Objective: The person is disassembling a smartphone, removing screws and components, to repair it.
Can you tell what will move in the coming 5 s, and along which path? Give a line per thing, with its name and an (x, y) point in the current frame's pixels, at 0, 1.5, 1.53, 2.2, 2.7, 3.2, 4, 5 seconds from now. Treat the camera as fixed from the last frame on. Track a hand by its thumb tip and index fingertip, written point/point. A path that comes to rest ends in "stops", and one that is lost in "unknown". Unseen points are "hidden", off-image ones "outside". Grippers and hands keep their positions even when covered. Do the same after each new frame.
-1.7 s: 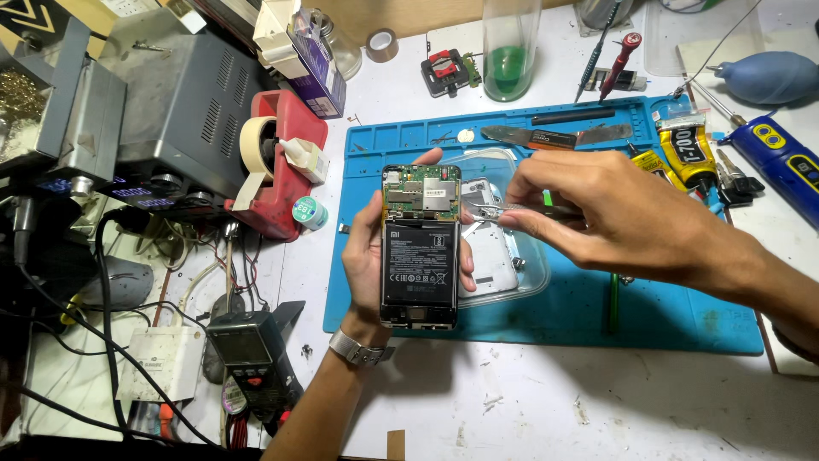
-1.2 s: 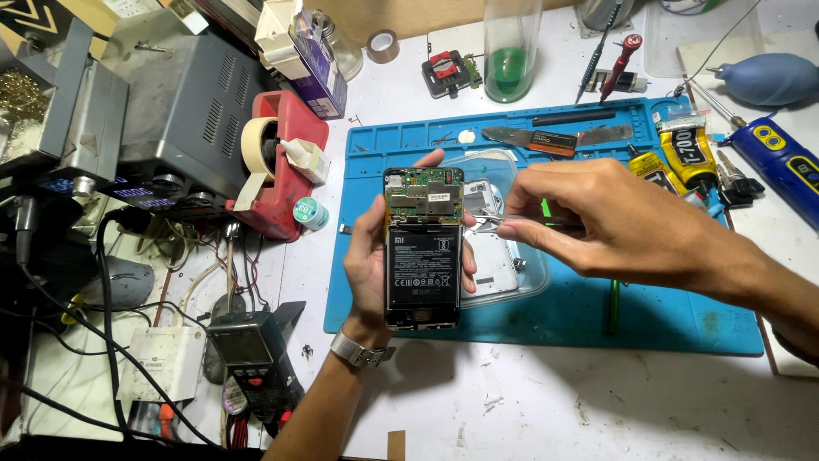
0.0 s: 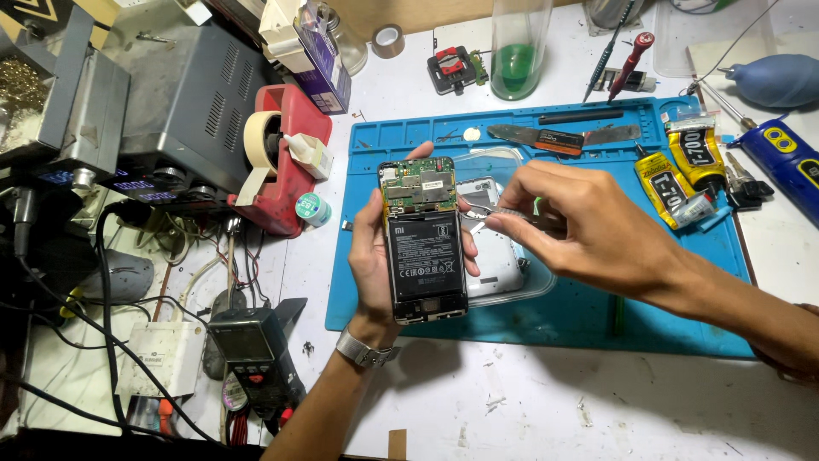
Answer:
curved metal tweezers: (514, 218) (484, 218) (484, 218) (485, 219) (487, 220) (500, 220) (497, 216) (504, 219)
left hand: (381, 189)/(427, 145) (415, 192)/(427, 156) (417, 192)/(427, 155) (435, 215)/(426, 156) (433, 216)/(428, 154) (435, 218)/(425, 155) (432, 214)/(422, 153) (442, 221)/(438, 160)
right hand: (490, 225)/(514, 229) (491, 226)/(506, 229) (489, 228)/(504, 228) (489, 231)/(500, 223) (494, 236)/(497, 220) (483, 231)/(501, 223) (479, 224)/(500, 226) (486, 226)/(506, 221)

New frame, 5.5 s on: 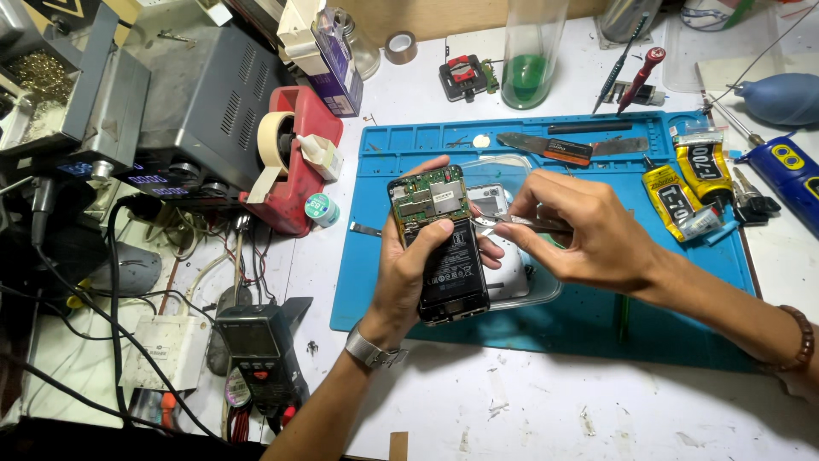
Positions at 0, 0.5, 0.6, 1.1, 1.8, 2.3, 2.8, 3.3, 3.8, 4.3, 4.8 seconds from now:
opened smartphone with black battery: (439, 245) (441, 245) (444, 247) (446, 250) (470, 277) (471, 277) (468, 275) (470, 276) (471, 274) (443, 251) (446, 252)
green phone motherboard: (429, 197) (431, 198) (436, 200) (442, 203) (477, 228) (477, 228) (474, 225) (475, 227) (477, 226) (435, 201) (439, 203)
curved metal tweezers: (522, 222) (526, 218) (526, 218) (525, 220) (510, 237) (506, 240) (508, 235) (500, 241) (505, 243) (529, 221) (529, 213)
left hand: (454, 223)/(446, 161) (455, 223)/(450, 161) (459, 225)/(454, 163) (466, 229)/(464, 164) (502, 254)/(512, 202) (501, 257)/(512, 203) (498, 256)/(509, 198) (499, 249)/(511, 200) (495, 254)/(508, 198) (456, 226)/(455, 166) (459, 227)/(460, 171)
right hand: (498, 230)/(521, 230) (499, 225)/(526, 225) (499, 225)/(527, 223) (501, 227)/(526, 225) (513, 255)/(513, 231) (508, 249)/(508, 229) (508, 247)/(512, 226) (506, 255)/(505, 230) (517, 251)/(516, 229) (515, 234)/(523, 221) (511, 226)/(527, 208)

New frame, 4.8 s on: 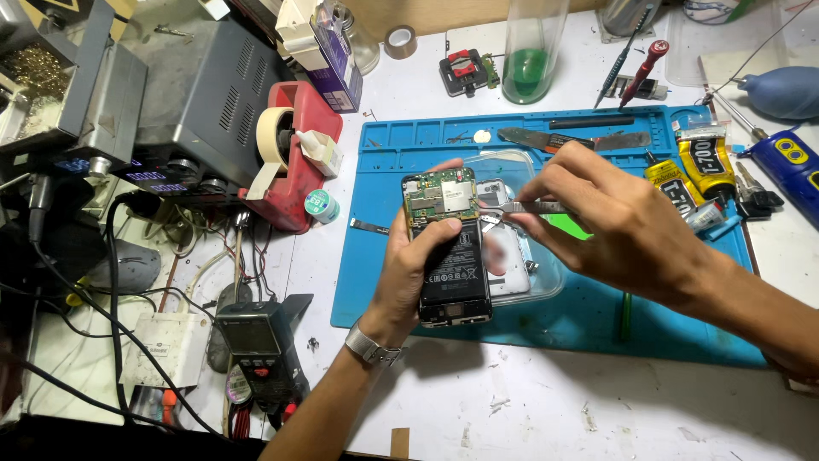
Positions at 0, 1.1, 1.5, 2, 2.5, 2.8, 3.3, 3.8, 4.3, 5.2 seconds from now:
opened smartphone with black battery: (447, 247) (443, 248) (450, 254) (459, 265) (445, 257) (434, 246) (440, 250) (446, 257) (452, 261) (458, 264)
green phone motherboard: (440, 197) (435, 193) (449, 206) (469, 216) (499, 203) (512, 190) (499, 233) (506, 236) stops
curved metal tweezers: (531, 207) (532, 208) (544, 221) (541, 257) (577, 191) (571, 179) (537, 227) (555, 193) (528, 208) (523, 213)
left hand: (460, 221)/(461, 165) (457, 224)/(454, 161) (468, 231)/(470, 171) (463, 239)/(487, 176) (392, 188)/(468, 167) (369, 185)/(445, 157) (375, 188)/(455, 157) (389, 193)/(469, 166) (395, 194)/(475, 170) (406, 193)/(488, 177)
right hand: (513, 221)/(529, 202) (514, 218)/(530, 210) (503, 262)/(509, 204) (510, 264)/(498, 189) (526, 236)/(518, 169) (532, 213)/(532, 166) (528, 254)/(509, 199) (523, 211)/(527, 204) (517, 222)/(520, 210) (522, 229)/(480, 181)

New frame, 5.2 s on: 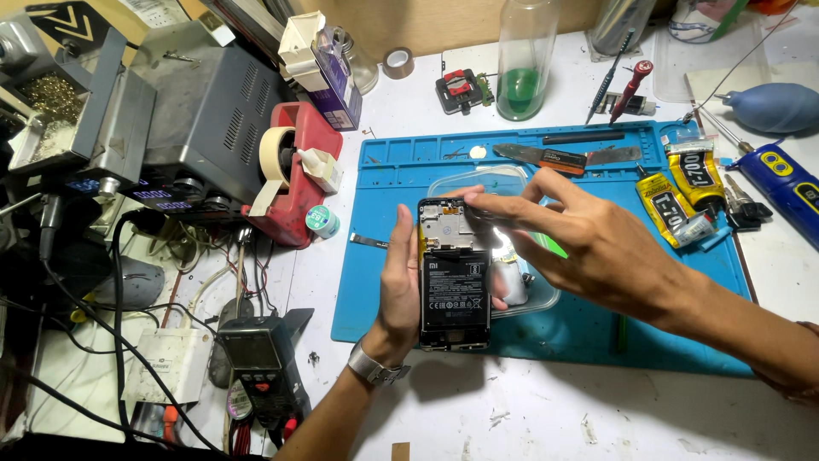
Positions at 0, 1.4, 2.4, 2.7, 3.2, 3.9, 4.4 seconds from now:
opened smartphone with black battery: (454, 274) (426, 240) (469, 247) (460, 263) (441, 254) (455, 259) (462, 260)
curved metal tweezers: (514, 224) (521, 251) (579, 151) (591, 158) (607, 159) stops
silver precision screwdriver: hidden (588, 220) (588, 220) (588, 220) (604, 195) (568, 206) (565, 208)
left hand: (403, 207)/(482, 190) (360, 198)/(457, 205) (474, 288)/(495, 228) (463, 245)/(492, 233) (408, 217)/(484, 225) (447, 220)/(498, 245) (449, 224)/(499, 262)
right hand: (516, 239)/(474, 194) (485, 288)/(491, 287) (590, 170)/(584, 160) (584, 183)/(609, 179) (610, 201)/(634, 205) (552, 224)/(557, 228) (556, 201)/(568, 247)

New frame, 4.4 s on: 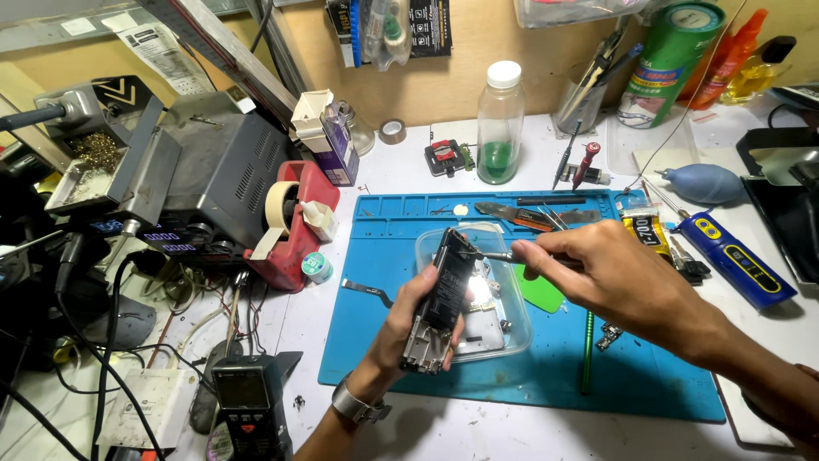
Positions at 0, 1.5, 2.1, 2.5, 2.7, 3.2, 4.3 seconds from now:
opened smartphone with black battery: (442, 301) (435, 290) (405, 257) (432, 221) (436, 237) (442, 254) (441, 253)
silver precision screwdriver: (527, 259) (511, 251) hidden hidden hidden (538, 207) (521, 211)
left hand: (431, 269)/(473, 304) (422, 251)/(472, 275) (375, 219)/(451, 232) (398, 179)/(473, 190) (415, 201)/(457, 173) (430, 221)/(463, 186) (442, 221)/(466, 184)
right hand: (518, 252)/(530, 291) (513, 257)/(493, 238) (513, 263)/(501, 269) (507, 240)/(494, 227) (548, 213)/(520, 201) (526, 209)/(517, 203) (527, 222)/(533, 188)

